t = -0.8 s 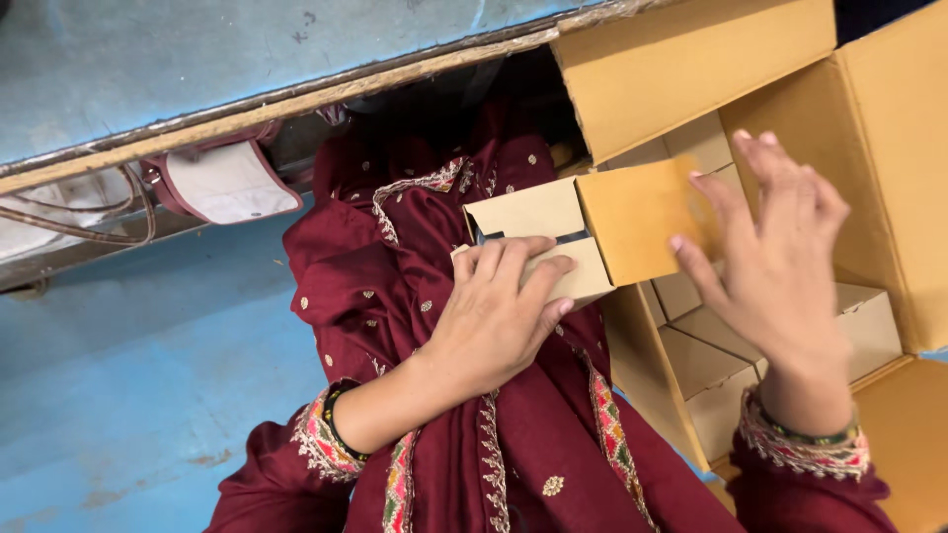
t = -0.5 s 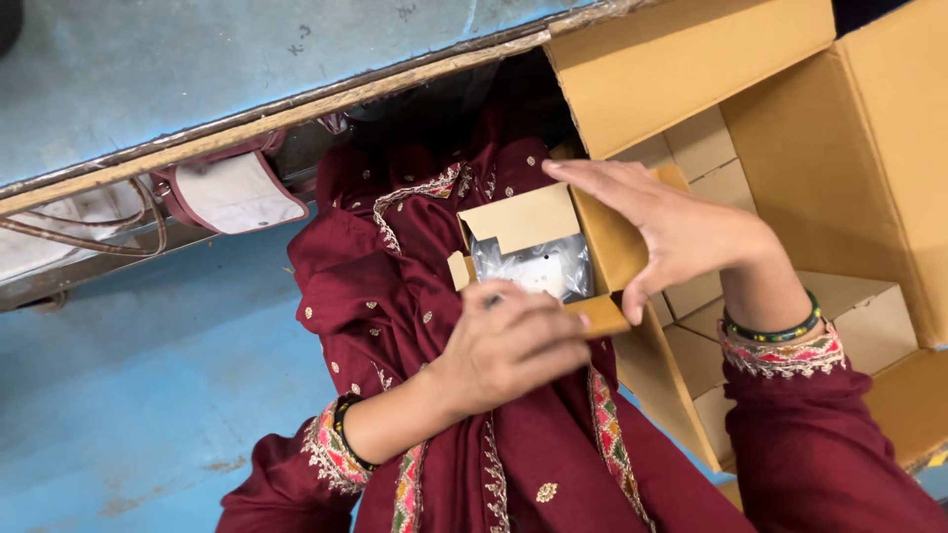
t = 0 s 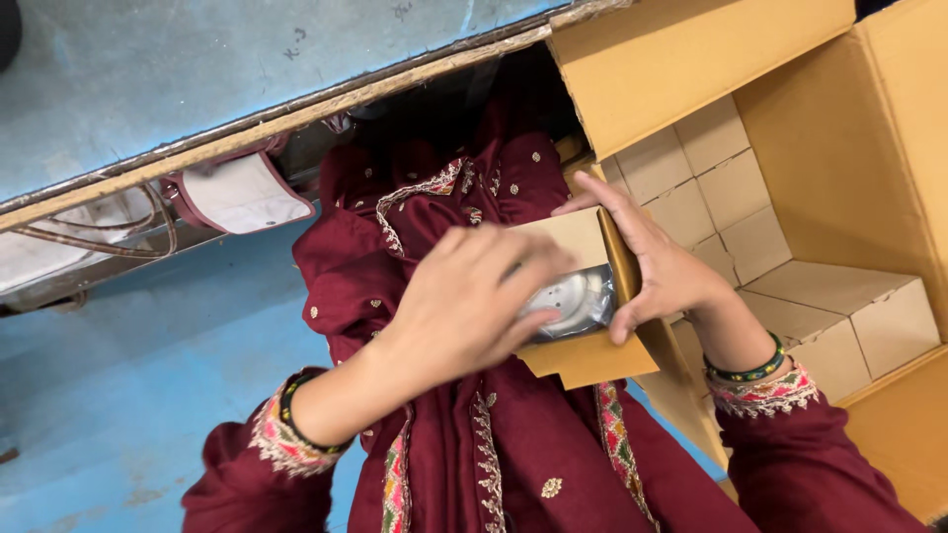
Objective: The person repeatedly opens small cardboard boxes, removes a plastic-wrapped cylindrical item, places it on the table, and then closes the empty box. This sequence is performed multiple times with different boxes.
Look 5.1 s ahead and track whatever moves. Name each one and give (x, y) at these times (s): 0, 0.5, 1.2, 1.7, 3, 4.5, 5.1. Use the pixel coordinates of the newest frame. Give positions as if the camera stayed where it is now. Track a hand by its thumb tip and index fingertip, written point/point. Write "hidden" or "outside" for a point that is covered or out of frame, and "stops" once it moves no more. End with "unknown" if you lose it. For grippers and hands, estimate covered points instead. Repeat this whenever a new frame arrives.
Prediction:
small cardboard box: (570, 293) (553, 269) (540, 275) (515, 282) (502, 265) (525, 251) (501, 270)
black cylinder with white end: (566, 301) (545, 274) (532, 277) (515, 286) (479, 271) hidden (58, 25)
clear plastic bag: (570, 301) (545, 273) (531, 277) (515, 284) (470, 251) (451, 246) (521, 283)
left hand: (546, 322)/(562, 271) (533, 169)/(536, 165) (482, 350)/(467, 329) (476, 328)/(497, 312) (527, 310)/(498, 300) unknown
right hand: (613, 348)/(582, 177) (591, 307)/(579, 207) (609, 363)/(556, 213) (567, 348)/(528, 228) (537, 331)/(503, 207) (558, 321)/(542, 241) (530, 336)/(539, 181)

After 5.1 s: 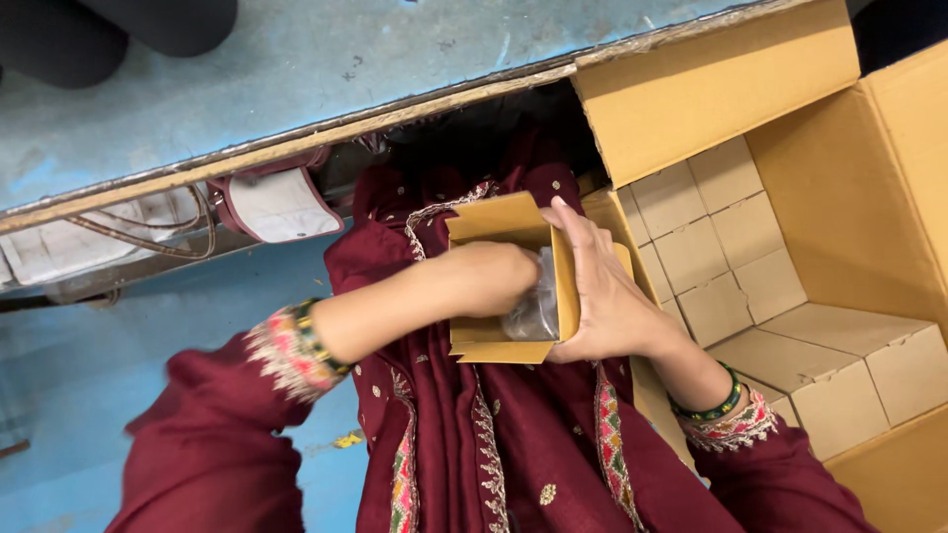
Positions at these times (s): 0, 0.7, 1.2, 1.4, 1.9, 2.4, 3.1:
small cardboard box: (515, 284) (537, 279) (555, 275) (574, 283) (570, 305) (575, 305) (577, 311)
clear plastic bag: (533, 303) (536, 282) hidden hidden hidden hidden hidden
left hand: (518, 295)/(518, 290) (521, 328)/(508, 220) (542, 290)/(542, 249) (560, 307)/(565, 261) (535, 306)/(539, 266) (529, 302)/(538, 289) (561, 300)/(554, 263)
right hand: (539, 352)/(556, 202) (562, 343)/(566, 213) (715, 317)/(721, 179) (623, 349)/(603, 249) (570, 359)/(560, 284) (570, 355)/(539, 247) (569, 387)/(517, 248)

